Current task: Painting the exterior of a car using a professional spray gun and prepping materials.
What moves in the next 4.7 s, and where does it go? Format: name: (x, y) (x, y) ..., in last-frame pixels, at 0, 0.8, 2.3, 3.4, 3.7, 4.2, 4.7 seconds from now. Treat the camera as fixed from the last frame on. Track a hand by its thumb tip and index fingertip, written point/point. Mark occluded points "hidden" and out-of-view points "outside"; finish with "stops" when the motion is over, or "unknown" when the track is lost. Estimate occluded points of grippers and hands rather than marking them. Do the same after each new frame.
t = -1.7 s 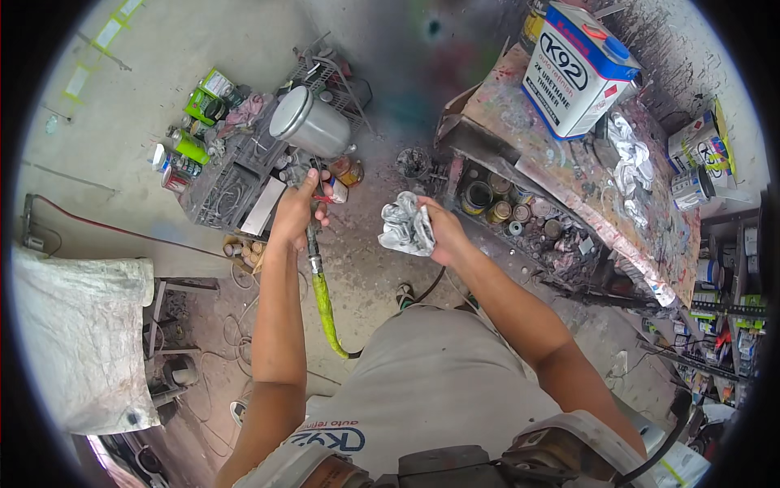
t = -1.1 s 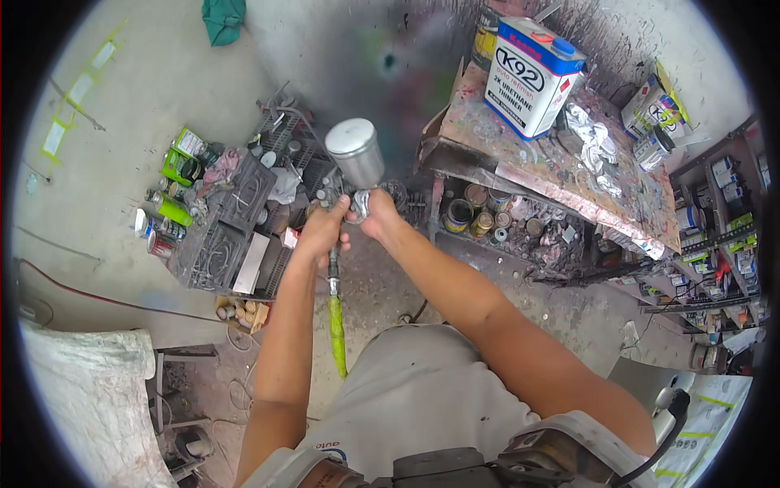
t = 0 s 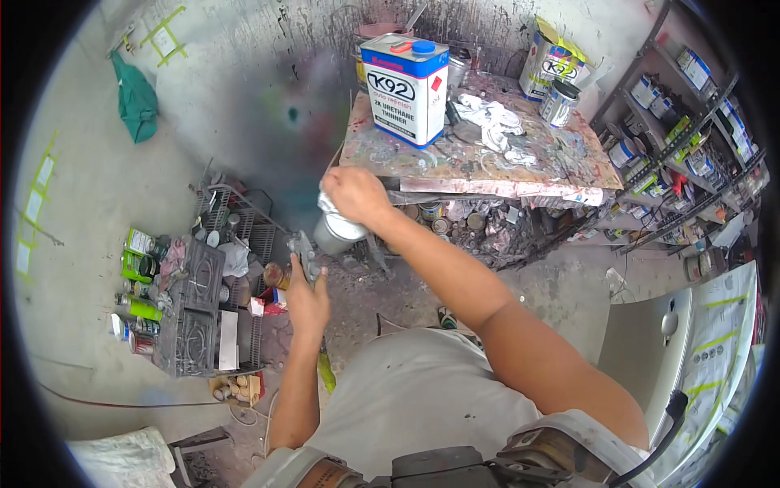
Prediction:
metal spray gun with white-lidded cup: (317, 246) (259, 193) (308, 186) hidden hidden hidden hidden
spray gun with silver cup and regulator: hidden hidden (430, 88) (430, 88) (428, 94) (473, 71) (449, 84)
crumpled grey-stained rag: (329, 204) (548, 139) stops
air hose with yellow-taped end: (327, 370) (366, 299) (475, 268) (580, 303) (574, 281) (538, 176) (522, 204)
left hand: (321, 269)/(291, 256) (268, 198)/(283, 201) (319, 189)/(325, 183) (481, 100)/(453, 89) (443, 109)/(413, 109) (494, 88)/(484, 90) (480, 108)/(460, 101)
right hand: (331, 179)/(336, 187) (352, 284)/(345, 277) (421, 253)/(419, 262) (559, 271)/(552, 263) (544, 254)/(533, 247) (523, 171)/(524, 165) (524, 157)/(499, 149)

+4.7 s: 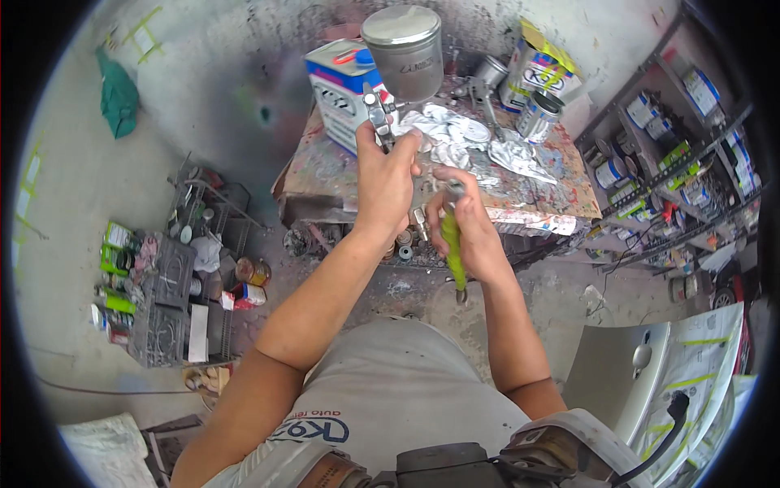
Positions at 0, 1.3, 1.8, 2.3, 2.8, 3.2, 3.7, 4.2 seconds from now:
spray gun with silver cup and regulator: (390, 100) (208, 185) (240, 207) (261, 236) (377, 159) (433, 108) (450, 121) (474, 104)
large white rag: (448, 127) (448, 127) (448, 127) (448, 127) (486, 104) (520, 156) (543, 166) (490, 161)
air hose with yellow-taped end: (453, 246) (303, 311) (276, 316) (264, 350) (343, 296) (400, 237) (401, 234) (420, 225)
left hand: (416, 132)/(397, 122) (215, 209)/(211, 200) (239, 227)/(240, 225) (257, 258)/(254, 253) (376, 168)/(374, 179) (429, 118)/(413, 132) (447, 131)/(417, 123) (485, 126)/(484, 130)
right hand: (459, 193)/(437, 178) (251, 260)/(252, 253) (292, 268)/(294, 226) (435, 117)/(441, 103) (516, 93)/(511, 92) (558, 153)/(558, 140) (568, 147)/(561, 150) (514, 154)/(505, 138)

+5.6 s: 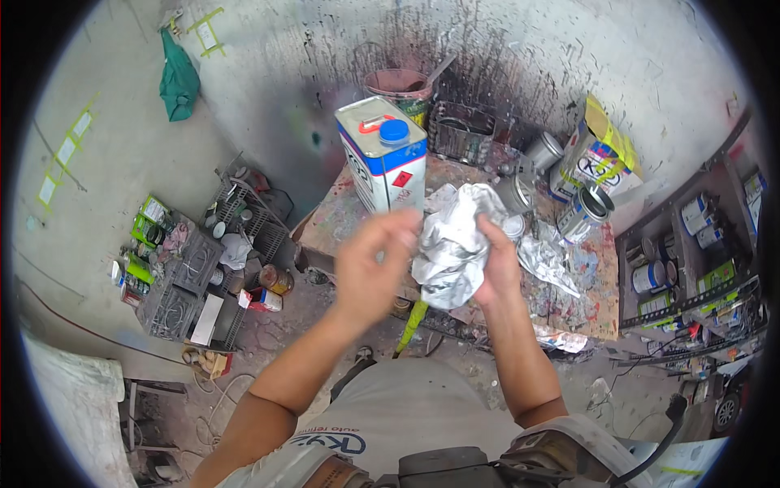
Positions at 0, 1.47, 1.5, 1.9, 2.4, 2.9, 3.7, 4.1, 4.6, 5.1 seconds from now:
spray gun with silver cup and regulator: (512, 195) (512, 195) (512, 195) (512, 195) (512, 195) (512, 195) (492, 202) (466, 208) stops
large white rag: (453, 244) (457, 135) (460, 137) (471, 146) (482, 155) (451, 141) (521, 209) (492, 193) (498, 214) (503, 207)
air hose with yellow-taped end: (412, 325) (412, 325) (412, 325) (412, 325) (412, 325) (412, 325) (418, 316) (387, 346) stops
blue and white K92 thinner can: (384, 159) (384, 135) (385, 136) (396, 140) (413, 144) (380, 145) (343, 160) stops
left hand: (407, 233)/(408, 215) (408, 151)/(366, 87) (413, 151)/(372, 85) (428, 158)/(390, 86) (446, 162)/(424, 87) (403, 167)/(345, 109) (469, 228)/(455, 209) (445, 220)/(439, 199) stops
right hand: (484, 217)/(460, 204) (479, 119)/(463, 108) (483, 123)/(468, 111) (491, 136)/(480, 123) (502, 149)/(494, 137) (466, 122)/(454, 114) (528, 187)/(527, 178) (505, 202)/(502, 182) (485, 177)/(481, 178) (502, 216)/(508, 190)

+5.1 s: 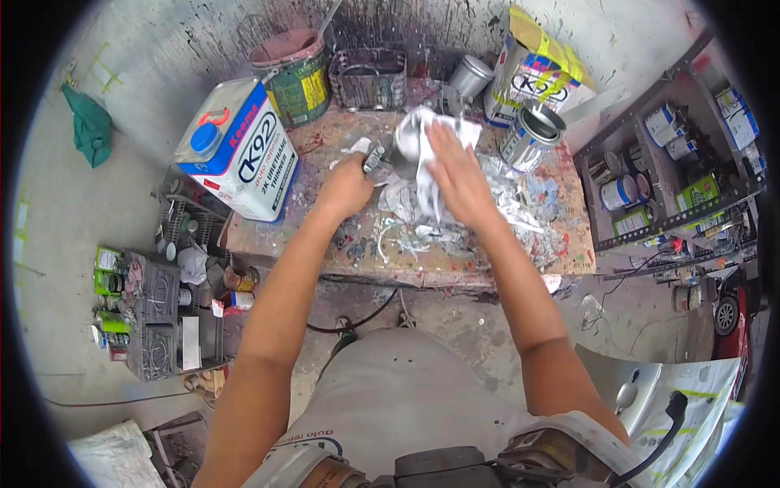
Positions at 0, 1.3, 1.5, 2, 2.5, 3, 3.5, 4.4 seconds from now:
spray gun with silver cup and regulator: (389, 159) (332, 156) (323, 169) (227, 252) (389, 410) outside outside outside
large white rag: (429, 149) (409, 170) (376, 197) (355, 184) (378, 189) (378, 189) hidden hidden
air hose with yellow-taped end: (347, 328) (298, 319) (290, 329) (216, 354) (352, 442) (451, 474) (444, 481) outside
left hand: (366, 177)/(361, 160) (342, 200)/(351, 198) (316, 219)/(328, 215) (237, 279)/(254, 261) (374, 410)/(379, 404) outside outside outside
right hand: (429, 161)/(432, 128) (398, 153)/(392, 142) (356, 176)/(353, 166) (353, 160)/(356, 139) (465, 395)/(456, 377) outside outside outside

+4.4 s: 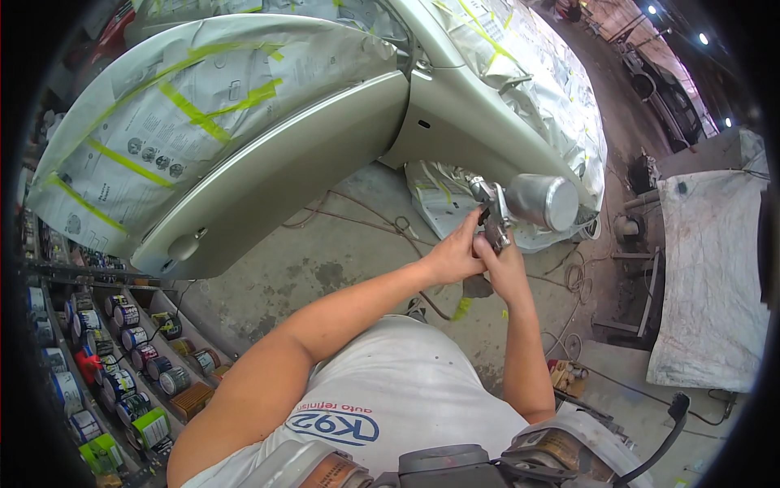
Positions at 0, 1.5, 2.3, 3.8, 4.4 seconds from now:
spray gun with silver cup and regulator: (507, 211) (437, 228) (587, 231) (435, 224) (387, 201)
air hose with yellow-taped end: (462, 309) (351, 305) (517, 321) (424, 288) (398, 239)
left hand: (484, 262)/(482, 209) (425, 251)/(417, 222) (367, 314)/(357, 323) (423, 268)/(427, 268) (375, 235)/(380, 237)
right hand: (479, 243)/(491, 215) (431, 253)/(435, 221) (575, 250)/(573, 211) (421, 230)/(432, 222) (375, 207)/(384, 197)

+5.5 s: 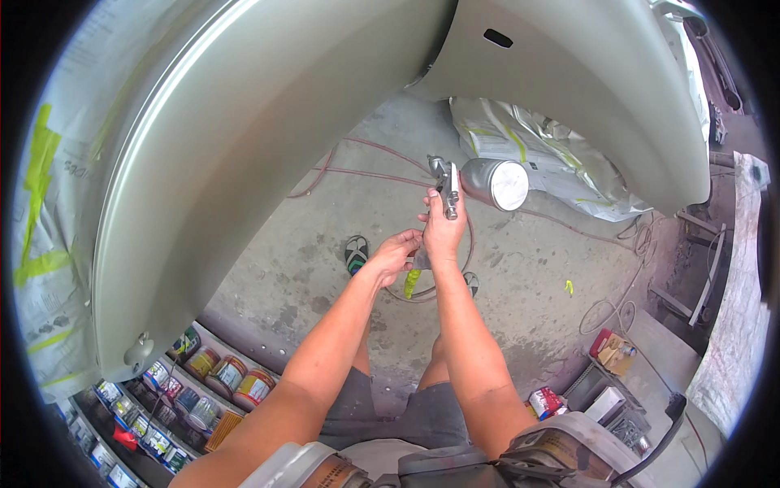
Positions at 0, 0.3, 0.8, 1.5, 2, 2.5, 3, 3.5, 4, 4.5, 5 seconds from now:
spray gun with silver cup and regulator: (463, 187) (489, 200) (505, 194) (555, 220) (654, 284) (649, 275) (564, 141) (665, 237) (699, 280) (696, 123) (727, 180)
air hose with yellow-taped end: (411, 283) (418, 303) (425, 313) (462, 333) (585, 340) (580, 311) (515, 302) (602, 324) (630, 343) (617, 332) (661, 322)
left hand: (421, 236)/(429, 238) (437, 255)/(444, 258) (448, 259)/(460, 261) (472, 277)/(478, 266) (391, 316)/(381, 306) (388, 319)/(381, 309) (371, 288)/(362, 278) (336, 278)/(330, 277) (398, 273)/(391, 266) (362, 255)/(357, 250) (351, 265)/(349, 265)
right hand: (433, 194)/(453, 174) (456, 206)/(479, 187) (467, 200)/(495, 179) (518, 223)/(548, 196) (641, 279)/(640, 275) (643, 267)/(641, 265) (536, 157)/(561, 125) (650, 236)/(652, 226) (692, 277)/(691, 271) (674, 129)/(664, 119) (710, 182)/(706, 179)

